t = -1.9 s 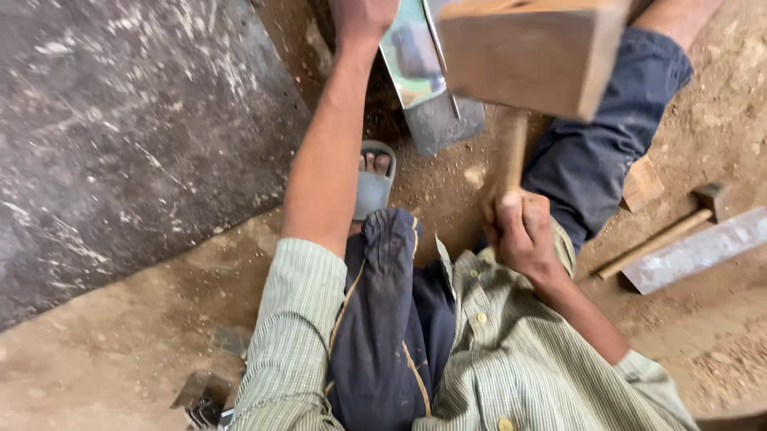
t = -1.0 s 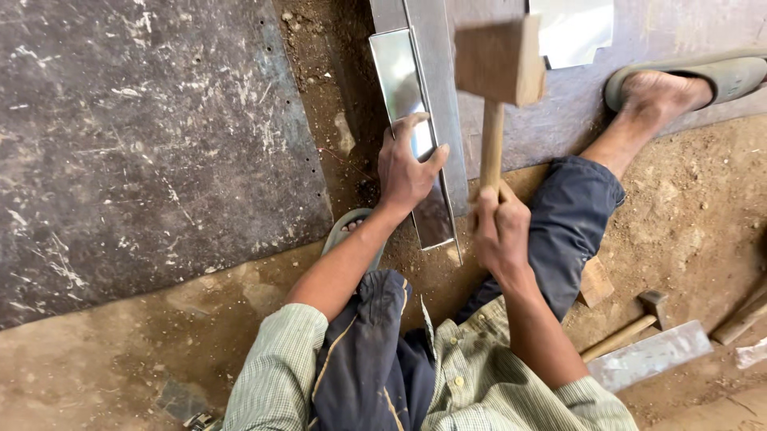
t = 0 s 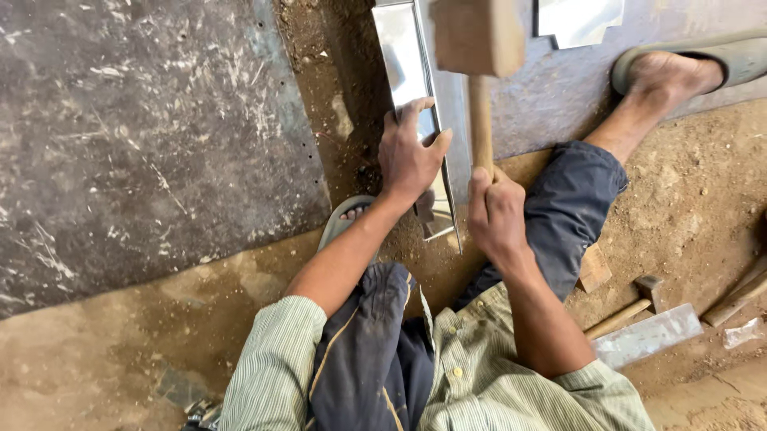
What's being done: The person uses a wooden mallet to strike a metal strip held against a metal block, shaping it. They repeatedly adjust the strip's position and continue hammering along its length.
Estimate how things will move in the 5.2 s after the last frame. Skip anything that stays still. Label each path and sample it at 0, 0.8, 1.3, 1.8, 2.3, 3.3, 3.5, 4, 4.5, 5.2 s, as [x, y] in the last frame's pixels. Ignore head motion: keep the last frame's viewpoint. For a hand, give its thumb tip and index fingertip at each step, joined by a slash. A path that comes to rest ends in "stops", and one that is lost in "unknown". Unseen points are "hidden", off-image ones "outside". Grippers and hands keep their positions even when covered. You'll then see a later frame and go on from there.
wooden mallet: [478, 60] [474, 47] [484, 31] [461, 24] [461, 99] [452, 137] [483, 166] [483, 197] [467, 185] [492, 120]
thin metal rod: [436, 117] [432, 120] [431, 117] [433, 117] [438, 125] [432, 141] [430, 140] [430, 143] [428, 134] [428, 120]
left hand: [447, 136]/[427, 103] [442, 136]/[423, 104] [439, 136]/[421, 105] [445, 134]/[427, 105] [416, 124]/[381, 92] [389, 95]/[374, 64] [388, 96]/[372, 66] [388, 90]/[371, 63] [388, 87]/[372, 58] [392, 85]/[371, 58]
right hand: [475, 169]/[475, 191] [467, 145]/[465, 163] [469, 137]/[468, 167] [467, 141]/[469, 170] [477, 184]/[482, 211] [476, 227]/[474, 242] [481, 237]/[477, 252] [484, 266]/[481, 274] [481, 259]/[477, 266] [471, 195]/[470, 218]

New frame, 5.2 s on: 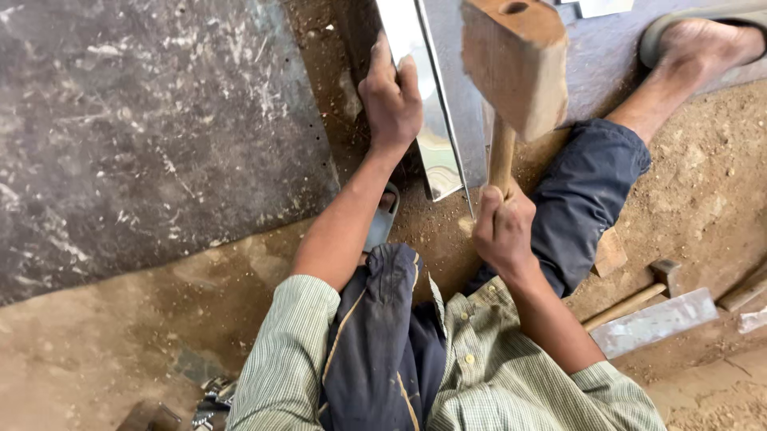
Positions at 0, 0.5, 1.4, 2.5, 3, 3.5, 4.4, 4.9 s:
wooden mallet: [512, 96] [500, 35] [481, 120] [618, 99] [529, 21] [474, 4] outside [564, 30]
shiny metal strip: [425, 86] [422, 78] [424, 87] [432, 80] [434, 77] [434, 70] [438, 65] [439, 61]
thin metal rod: [442, 96] [441, 84] [441, 97] [455, 86] [455, 81] [457, 80] [460, 72] [464, 76]
left hand: [404, 57]/[382, 27] [402, 49]/[378, 21] [403, 56]/[387, 25] [412, 36]/outside [412, 31]/outside [413, 34]/outside [418, 27]/outside [418, 8]/outside
right hand: [487, 177]/[485, 200] [485, 136]/[484, 157] [490, 211]/[490, 228] [527, 203]/[505, 223] [504, 152]/[487, 184] [486, 134]/[486, 171] [506, 91]/[498, 127] [514, 139]/[506, 170]

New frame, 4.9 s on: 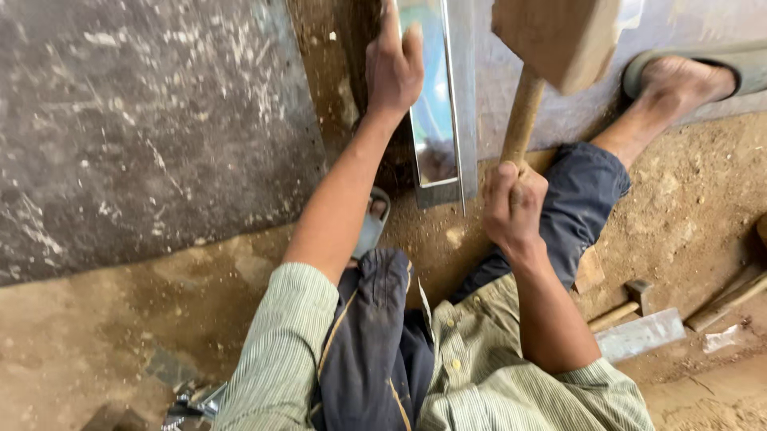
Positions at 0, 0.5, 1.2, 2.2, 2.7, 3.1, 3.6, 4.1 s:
wooden mallet: [548, 54] [665, 120] [486, 102] [629, 139] [538, 143] [536, 172] [584, 148] [589, 175]
shiny metal strip: [430, 74] [435, 79] [433, 62] [436, 71] [431, 80] [435, 99] [388, 105] [412, 135]
thin metal rod: [453, 90] [457, 93] [458, 105] [461, 94] [459, 106] [460, 119] [533, 125] [607, 130]
left hand: [413, 22]/outside [426, 98]/[395, 55] [423, 86]/[392, 42] [431, 90]/[388, 39] [432, 130]/[398, 100] [433, 129]/[415, 101] [309, 157]/[312, 131] [310, 125]/[311, 132]
right hand: [499, 151]/[490, 180] [536, 211]/[511, 219] [490, 198]/[489, 219] [520, 205]/[502, 225] [499, 232]/[490, 254] [514, 240]/[503, 255] [515, 177]/[533, 163] [484, 132]/[492, 132]

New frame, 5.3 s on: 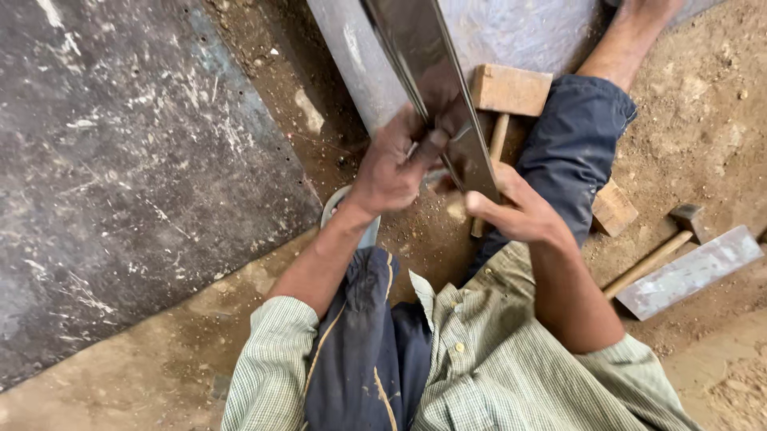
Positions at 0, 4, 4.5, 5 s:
wooden mallet: [507, 105] [502, 156] [472, 146] [603, 126]
shiny metal strip: [437, 84] [432, 103] [415, 50] [421, 71]
thin metal rod: [407, 84] [436, 118] [418, 58] [425, 83]
left hand: [449, 138]/[455, 115] [431, 62]/[422, 60] outside/[401, 4] [410, 8]/[389, 28]
right hand: [455, 197]/[454, 183] [496, 227]/[499, 241] [490, 214]/[491, 234] [511, 193]/[498, 200]

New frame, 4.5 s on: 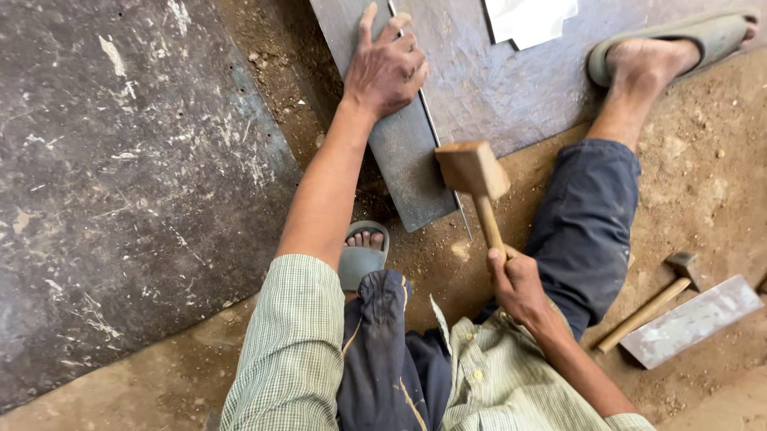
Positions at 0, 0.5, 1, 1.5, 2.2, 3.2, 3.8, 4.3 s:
wooden mallet: [476, 183] [594, 173] [519, 124] [488, 171] [542, 74] [488, 8] [480, 14] [435, 41]
shiny metal strip: [425, 105] [430, 123] [429, 119] [423, 101] [413, 75] [412, 66] [413, 69] [417, 84]
thin metal rod: [428, 113] [434, 133] [432, 129] [426, 112] [418, 87] [419, 85] [420, 85] [422, 100]
left hand: [425, 66]/[415, 69] [422, 72]/[403, 88] [422, 71]/[408, 82] unknown
right hand: [493, 251]/[495, 271] [512, 229]/[500, 237] [509, 214]/[499, 234] [501, 239]/[507, 258] [526, 185]/[512, 206] [479, 100]/[474, 137] [474, 104]/[473, 140] [469, 125]/[479, 154]

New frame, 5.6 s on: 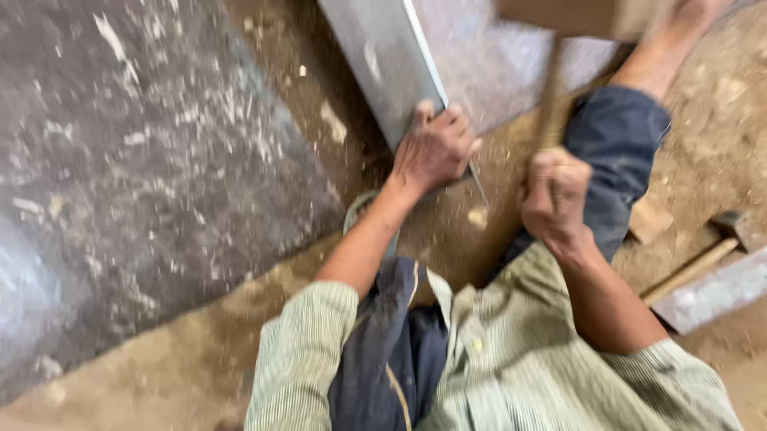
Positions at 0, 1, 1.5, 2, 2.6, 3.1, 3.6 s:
wooden mallet: [563, 26] [646, 51] [562, 120] [553, 123] [427, 2] outside [475, 16]
shiny metal strip: [434, 74] [451, 33] [409, 86] [414, 113] [406, 92] [407, 91] [410, 97]
thin metal rod: [435, 78] [473, 38] [432, 80] [434, 110] [423, 83] [426, 85] [429, 91]
left hand: [477, 139]/[460, 144] [517, 127]/[495, 93] [449, 174]/[461, 125] [424, 149]/[381, 72] [414, 126]/[367, 39] stops
right hand: [529, 154]/[518, 180] [514, 155]/[518, 149] [488, 208]/[493, 198] [492, 217]/[495, 209] [464, 112]/[469, 142] [461, 98]/[471, 128] [476, 112]/[481, 140]

